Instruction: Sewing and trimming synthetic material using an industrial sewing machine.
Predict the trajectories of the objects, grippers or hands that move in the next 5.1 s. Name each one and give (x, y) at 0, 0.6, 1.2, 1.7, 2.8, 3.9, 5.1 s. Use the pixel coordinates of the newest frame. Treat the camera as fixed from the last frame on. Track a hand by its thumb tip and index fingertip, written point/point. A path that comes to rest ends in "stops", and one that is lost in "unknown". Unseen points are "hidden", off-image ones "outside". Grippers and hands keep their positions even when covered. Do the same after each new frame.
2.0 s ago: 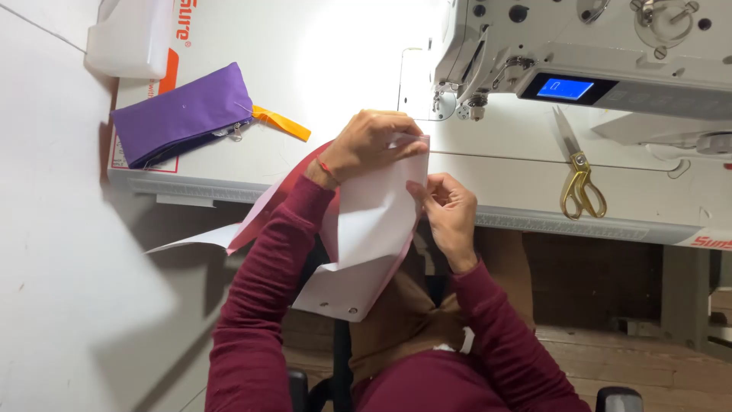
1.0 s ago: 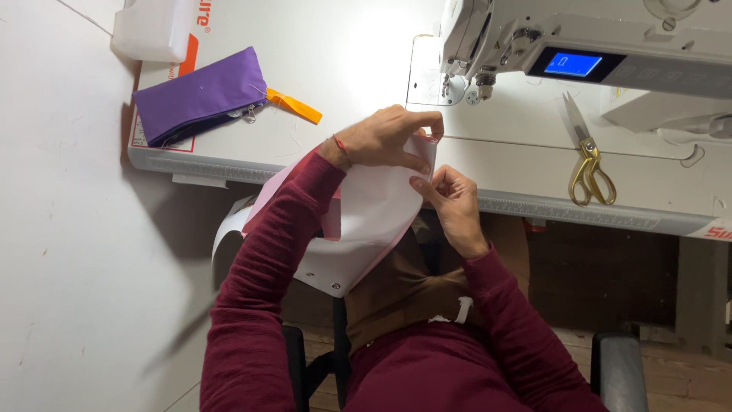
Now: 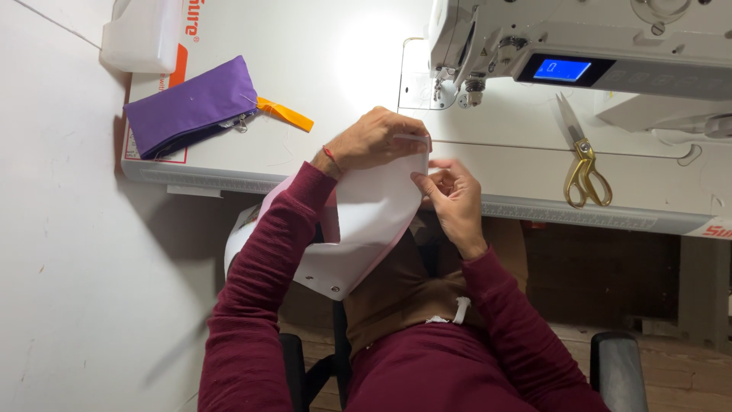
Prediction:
white, pink and black synthetic bag piece: (357, 220) (359, 203) (367, 200) (353, 190) (364, 197) (354, 191) (355, 188)
left hand: (424, 146)/(429, 145) (418, 133)/(417, 125) (394, 146)/(411, 123) (407, 122)/(413, 113) (420, 88)/(417, 94) (411, 127)/(422, 112) (413, 124)/(420, 120)
right hand: (416, 176)/(426, 166) (417, 165)/(430, 150) (423, 157)/(430, 142) (429, 150)/(440, 139) (429, 156)/(438, 143) (427, 143)/(438, 133) (423, 140)/(435, 128)

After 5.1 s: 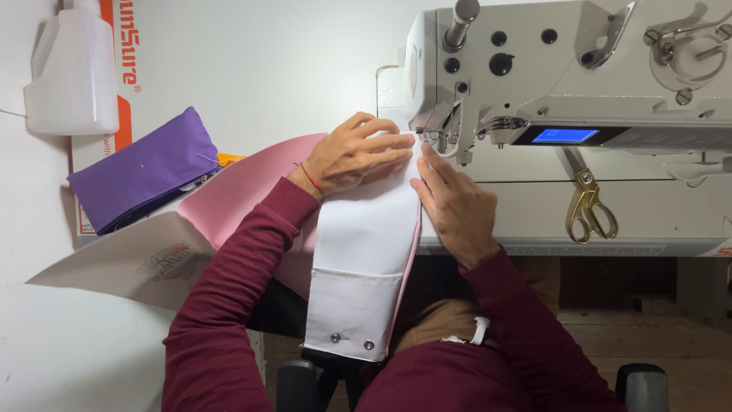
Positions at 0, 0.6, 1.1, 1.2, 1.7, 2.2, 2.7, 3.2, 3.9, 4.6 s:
left hand: (397, 158)/(406, 151) (399, 158)/(407, 150) (397, 156)/(404, 148) (397, 156)/(403, 147) (406, 170)/(402, 154) (402, 179)/(418, 152) stops
right hand: (411, 176)/(422, 161) (412, 174)/(420, 159) (413, 172)/(420, 157) (413, 172)/(421, 157) (414, 170)/(420, 155) (472, 141)/(471, 145) (473, 138)/(475, 131) (617, 189)/(624, 172) (620, 188)/(624, 171) (445, 265)/(440, 259)

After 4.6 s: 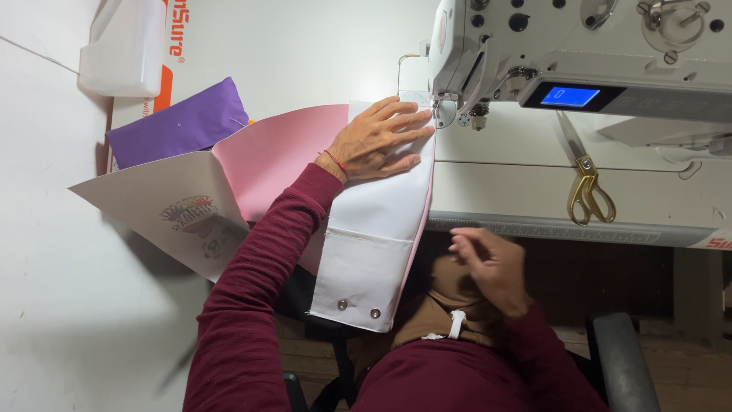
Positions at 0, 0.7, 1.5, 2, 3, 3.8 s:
white, pink and black synthetic bag piece: (349, 208) (350, 202) (357, 207) (369, 205) (364, 216) (360, 210)
left hand: (417, 156)/(433, 128) (332, 144)/(342, 123) (398, 210)/(412, 204) (393, 212)/(407, 201) (428, 184)/(448, 155) (416, 193)/(442, 156)
right hand: (455, 237)/(450, 231) (399, 259)/(413, 248) (404, 276)/(405, 269) (430, 229)/(438, 183) (424, 220)/(443, 193) (421, 221)/(442, 191)

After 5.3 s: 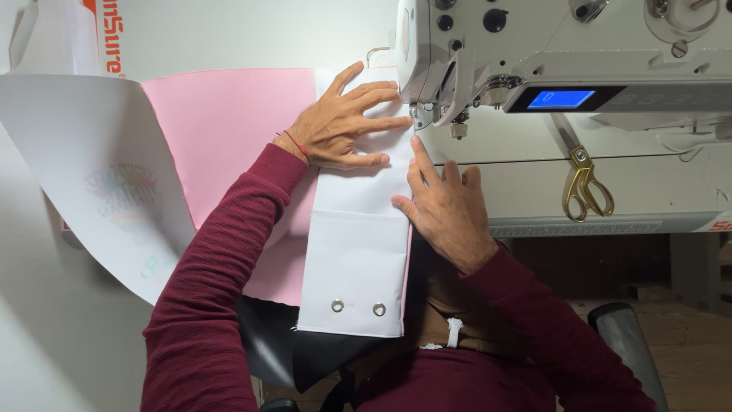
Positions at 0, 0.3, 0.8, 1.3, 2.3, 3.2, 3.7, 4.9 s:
white, pink and black synthetic bag piece: (328, 189) (328, 184) (330, 168) (329, 195) (329, 206) (328, 208) (329, 203) (328, 194)
left hand: (389, 160)/(410, 122) (389, 155)/(398, 117) (391, 139)/(397, 99) (392, 156)/(411, 130) (376, 188)/(408, 161) (377, 187)/(392, 161) (392, 188)/(417, 147) (391, 178)/(417, 136)
right hand: (394, 196)/(417, 160) (393, 189)/(417, 153) (397, 173)/(420, 136) (404, 186)/(411, 161) (405, 188)/(409, 177) (413, 195)/(413, 174) (415, 194)/(415, 168) (413, 181)/(416, 154)

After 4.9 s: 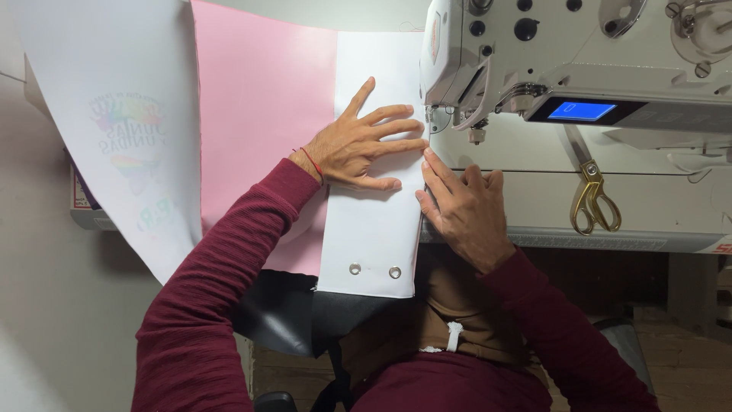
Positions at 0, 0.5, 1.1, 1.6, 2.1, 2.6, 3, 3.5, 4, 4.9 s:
white, pink and black synthetic bag piece: (334, 192) (335, 182) (334, 170) (337, 161) (353, 157) (341, 146) (346, 142) (346, 140) (342, 135) (327, 147)
left hand: (397, 182)/(426, 143) (399, 176)/(424, 133) (398, 160)/(417, 119) (403, 153)/(420, 109) (343, 130)/(342, 130) (404, 197)/(392, 190) (404, 174)/(397, 169) (402, 172)/(400, 166) (390, 177)/(395, 169) (414, 181)/(429, 151)
right hand: (419, 186)/(424, 160) (422, 177)/(430, 152) (422, 163)/(430, 135) (416, 177)/(437, 145) (423, 187)/(430, 162) (427, 212)/(431, 181) (421, 206)/(432, 160) (419, 198)/(429, 154) stops

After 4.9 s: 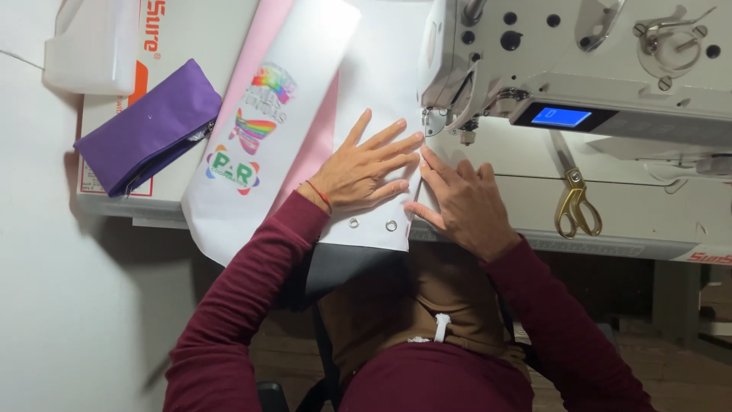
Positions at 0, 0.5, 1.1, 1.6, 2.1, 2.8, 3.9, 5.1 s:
white, pink and black synthetic bag piece: (323, 149) (315, 151) (314, 147) (315, 140) (316, 128) (337, 150) (341, 148) (330, 154)
left hand: (406, 183)/(421, 155) (403, 179)/(421, 151) (403, 168)/(422, 140) (405, 157)/(420, 133) (408, 147)/(417, 126) (368, 210)/(372, 217) (362, 225)/(362, 210) (407, 199)/(424, 176)
right hand: (406, 198)/(424, 160) (404, 196)/(421, 158) (402, 187)/(420, 150) (405, 180)/(426, 142) (408, 176)/(426, 126) (422, 227)/(420, 213) (428, 230)/(421, 202) (417, 231)/(414, 199)

